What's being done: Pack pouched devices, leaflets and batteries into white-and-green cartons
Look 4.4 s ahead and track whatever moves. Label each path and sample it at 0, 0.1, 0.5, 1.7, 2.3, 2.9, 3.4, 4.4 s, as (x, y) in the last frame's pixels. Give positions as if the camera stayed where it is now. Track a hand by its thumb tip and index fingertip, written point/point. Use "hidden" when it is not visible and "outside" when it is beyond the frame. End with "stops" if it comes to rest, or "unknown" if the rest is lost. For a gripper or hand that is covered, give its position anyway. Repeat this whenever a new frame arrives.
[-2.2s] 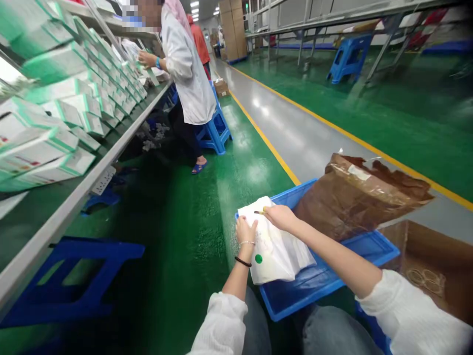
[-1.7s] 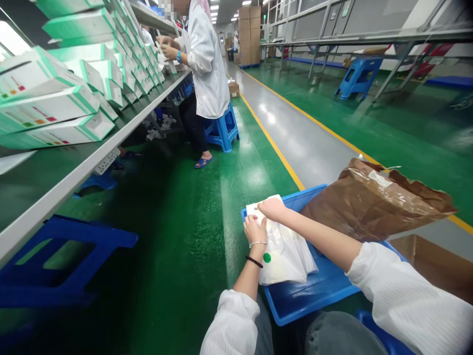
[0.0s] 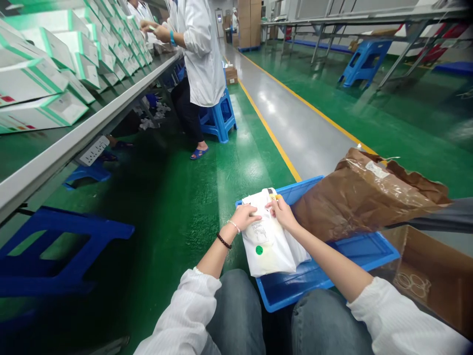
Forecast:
yellow utility knife: (273, 195) (272, 196) (272, 199) (291, 250) (266, 265) (281, 289) (273, 257) (247, 218)
left hand: (262, 219)/(253, 220) (260, 220)/(253, 222) (259, 224)/(258, 227) (259, 252)/(257, 247) (260, 246)/(255, 250) (255, 248)/(250, 248) (252, 248)/(246, 250) (247, 266)/(241, 261)
right hand: (272, 199)/(272, 205) (271, 200)/(271, 207) (269, 201)/(267, 208) (293, 255)/(295, 263) (272, 272)/(269, 276) (283, 291)/(285, 296) (272, 258)/(280, 263) (247, 224)/(248, 224)

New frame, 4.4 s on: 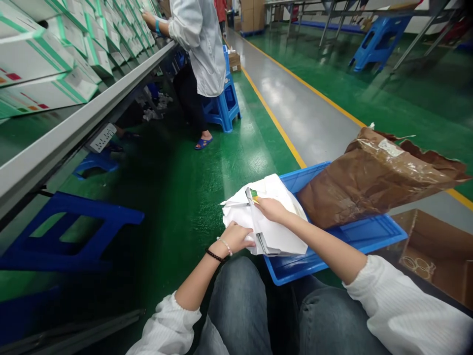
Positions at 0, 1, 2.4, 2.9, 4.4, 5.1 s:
yellow utility knife: (255, 199) (303, 183) (270, 193) (301, 190) (308, 196) (341, 183)
white paper-wrapped pack of green leaflets: (268, 217) (283, 219) (268, 218) (273, 217) (277, 221) (277, 219)
right hand: (255, 205)/(256, 205) (302, 185)/(297, 189) (266, 202)/(268, 206) (292, 197)/(299, 206) (306, 200)/(307, 202) (346, 184)/(337, 196)

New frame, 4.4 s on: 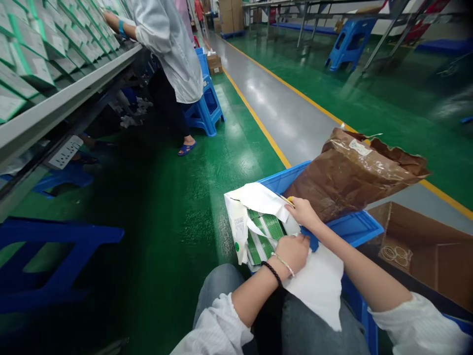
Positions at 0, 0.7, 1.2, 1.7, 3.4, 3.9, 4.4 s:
yellow utility knife: (288, 201) (315, 189) hidden hidden hidden hidden hidden
left hand: (307, 251)/(310, 243) (230, 220)/(236, 217) (198, 272)/(194, 263) unknown
right hand: (287, 205)/(288, 207) (318, 191)/(312, 203) unknown

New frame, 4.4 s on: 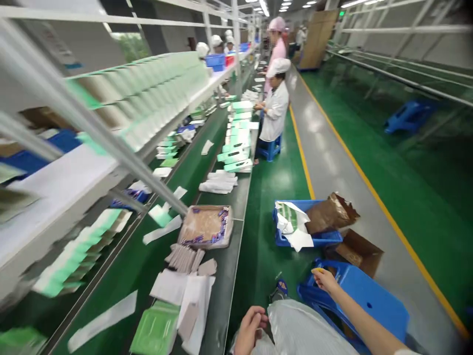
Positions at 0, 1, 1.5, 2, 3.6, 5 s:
yellow utility knife: (318, 271) (298, 220) hidden hidden hidden hidden
left hand: (262, 311)/(265, 315) (295, 222)/(294, 220) (288, 220)/(285, 221) (289, 219)/(286, 220) (286, 204)/(287, 204) unknown
right hand: (312, 264)/(311, 268) (296, 220)/(297, 220) (292, 221)/(293, 221) (292, 224)/(294, 225) (303, 232)/(303, 234) (296, 224)/(297, 223)

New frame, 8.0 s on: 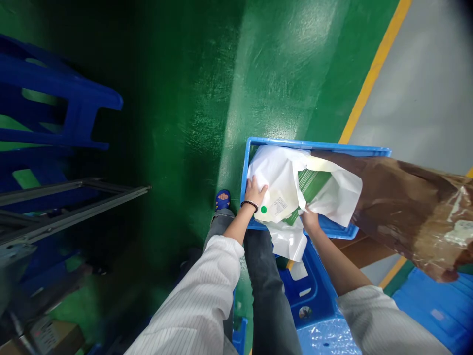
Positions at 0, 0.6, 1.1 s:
left hand: (265, 186)/(253, 175) (264, 184)/(258, 175) (250, 191)/(254, 188)
right hand: (303, 199)/(300, 198) (299, 201)/(296, 202) (307, 224)/(319, 222)

